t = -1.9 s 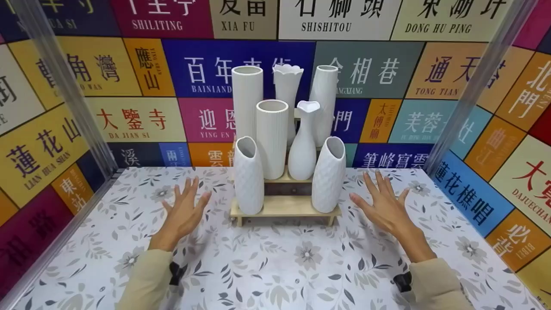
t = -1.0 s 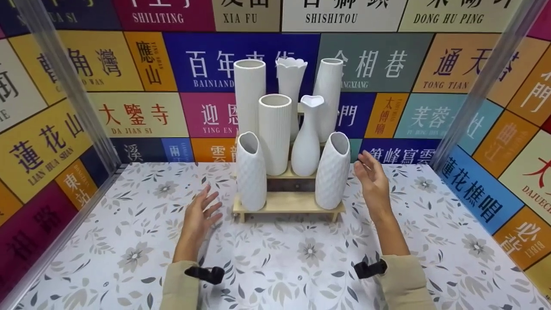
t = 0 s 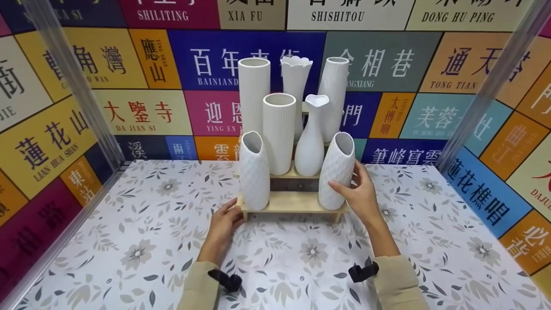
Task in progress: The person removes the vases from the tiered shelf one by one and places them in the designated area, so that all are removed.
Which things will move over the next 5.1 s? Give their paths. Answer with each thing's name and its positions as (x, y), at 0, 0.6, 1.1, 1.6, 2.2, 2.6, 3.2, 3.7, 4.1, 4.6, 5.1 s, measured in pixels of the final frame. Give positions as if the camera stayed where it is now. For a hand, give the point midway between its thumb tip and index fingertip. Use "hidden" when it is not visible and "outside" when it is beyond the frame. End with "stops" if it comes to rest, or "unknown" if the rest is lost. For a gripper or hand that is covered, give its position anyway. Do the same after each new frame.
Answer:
white diamond-textured vase with slanted mouth: (337, 171) (341, 169) (372, 163) (379, 173) (379, 175) (377, 166) (404, 168) (424, 170) (427, 169) stops
right hand: (345, 166) (352, 164) (380, 158) (389, 166) (388, 168) (388, 160) (414, 160) (432, 162) (436, 162) (438, 163) (443, 163)

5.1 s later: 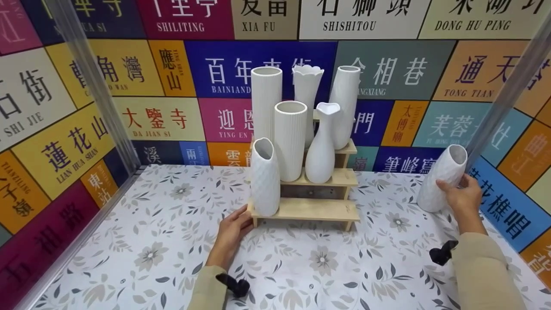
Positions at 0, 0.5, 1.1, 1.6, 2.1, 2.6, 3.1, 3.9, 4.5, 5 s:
white diamond-textured vase with slanted mouth: (265, 177) (265, 177) (265, 177) (265, 177) (265, 177) (265, 177) (265, 177) (266, 177) (273, 180) (308, 177)
right hand: (458, 173) (457, 174) (432, 148) (351, 151) (298, 167) (282, 174) (274, 176) (270, 176) (278, 179) (312, 178)

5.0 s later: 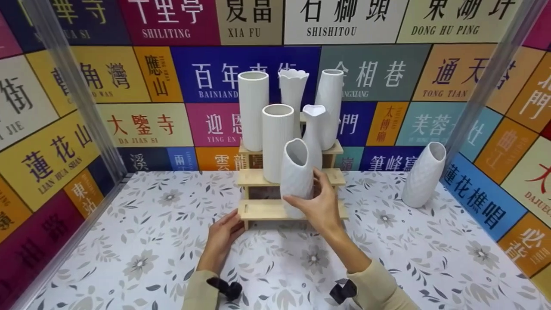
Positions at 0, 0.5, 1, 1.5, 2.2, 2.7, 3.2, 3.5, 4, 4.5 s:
white diamond-textured vase with slanted mouth: (297, 178) (338, 172) (366, 166) (386, 169) (394, 173) (395, 176) (396, 175) stops
right hand: (301, 178) (342, 171) (371, 163) (392, 165) (399, 171) (400, 172) (406, 181) (402, 183) (404, 184) (408, 178)

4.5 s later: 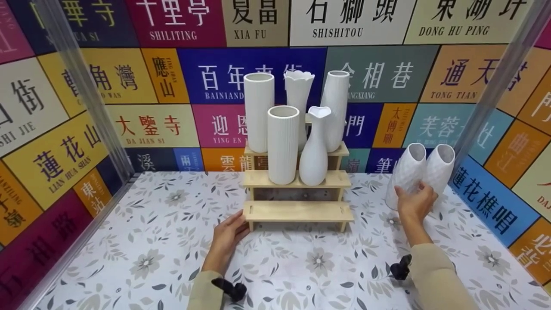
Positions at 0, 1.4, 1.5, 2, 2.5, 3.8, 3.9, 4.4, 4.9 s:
white bulbous vase with narrow neck and flared lip: (314, 149) (314, 149) (314, 149) (314, 149) (315, 149) (331, 150) (338, 149) (372, 155) (381, 170)
right hand: (415, 181) (352, 163) (347, 163) (326, 157) (321, 157) (336, 159) (341, 159) (374, 165) (385, 178)

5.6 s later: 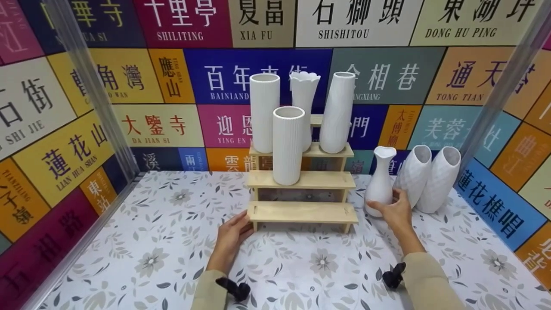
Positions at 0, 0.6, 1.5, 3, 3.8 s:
right hand: (385, 190) (389, 192) (394, 196) (386, 172) (324, 147)

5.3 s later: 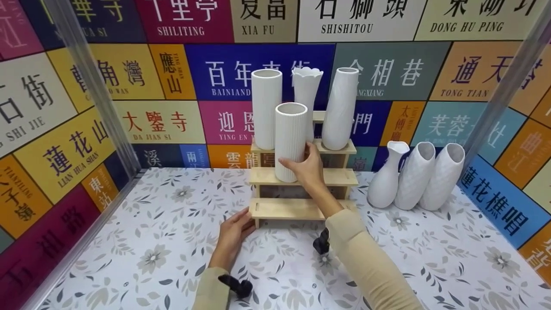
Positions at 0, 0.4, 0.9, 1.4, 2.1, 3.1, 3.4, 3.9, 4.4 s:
white ribbed cylindrical vase: (290, 143) (297, 148) (331, 154) (382, 163) (437, 170) (460, 197) stops
right hand: (297, 146) (305, 150) (337, 159) (386, 166) (440, 173) (468, 198) (466, 200) (467, 203) (472, 204)

